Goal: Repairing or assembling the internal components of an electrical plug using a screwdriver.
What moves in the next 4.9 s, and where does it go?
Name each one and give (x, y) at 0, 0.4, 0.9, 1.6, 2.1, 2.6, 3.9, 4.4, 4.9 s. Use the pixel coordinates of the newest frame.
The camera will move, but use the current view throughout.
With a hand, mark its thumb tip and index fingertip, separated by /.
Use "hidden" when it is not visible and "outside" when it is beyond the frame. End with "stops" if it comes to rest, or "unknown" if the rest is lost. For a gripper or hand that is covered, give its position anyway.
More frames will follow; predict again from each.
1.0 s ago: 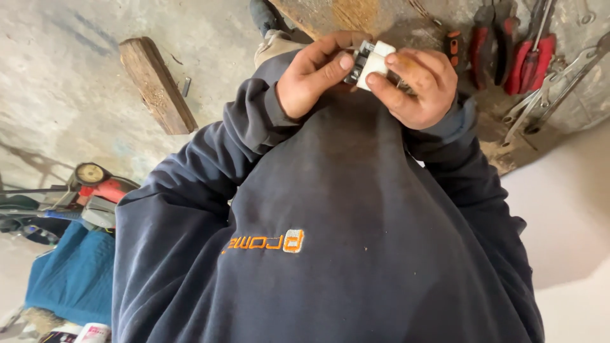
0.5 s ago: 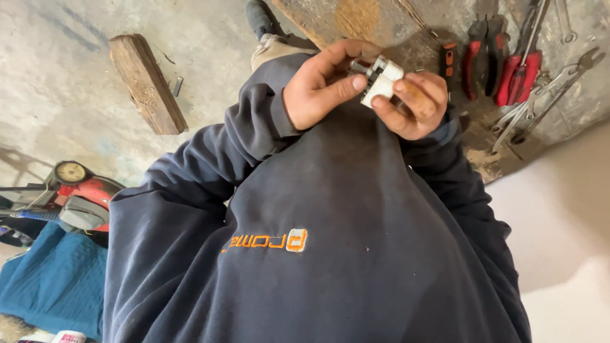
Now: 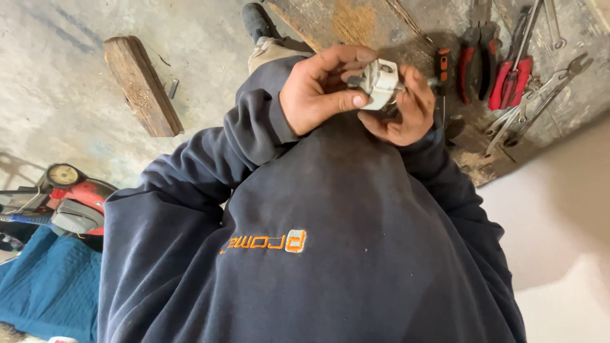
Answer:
white electrical plug: (378, 84) (373, 84) (383, 85) (369, 92) (362, 117) (357, 133) (351, 133) (350, 127) (357, 116)
left hand: (361, 104)/(371, 55) (370, 111)/(378, 54) (360, 105)/(398, 59) (362, 98)/(374, 73) (358, 125)/(367, 97) (354, 126)/(369, 120) (347, 129)/(359, 118) (336, 145)/(363, 114) (351, 142)/(374, 98)
right hand: (359, 108)/(402, 90) (361, 105)/(401, 75) (375, 99)/(387, 56) (373, 104)/(373, 74) unknown

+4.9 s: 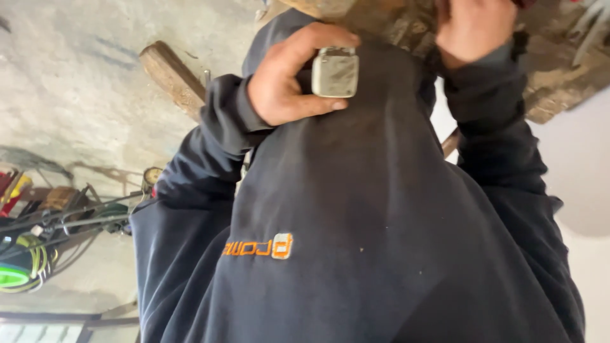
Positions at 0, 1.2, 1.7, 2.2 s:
left hand: (343, 104)/(345, 44) (333, 79)/(332, 34) (342, 76)/(338, 35) (340, 116)/(330, 66)
right hand: (449, 3)/outside (353, 75)/(367, 67) (356, 72)/(370, 68) (488, 30)/(484, 32)

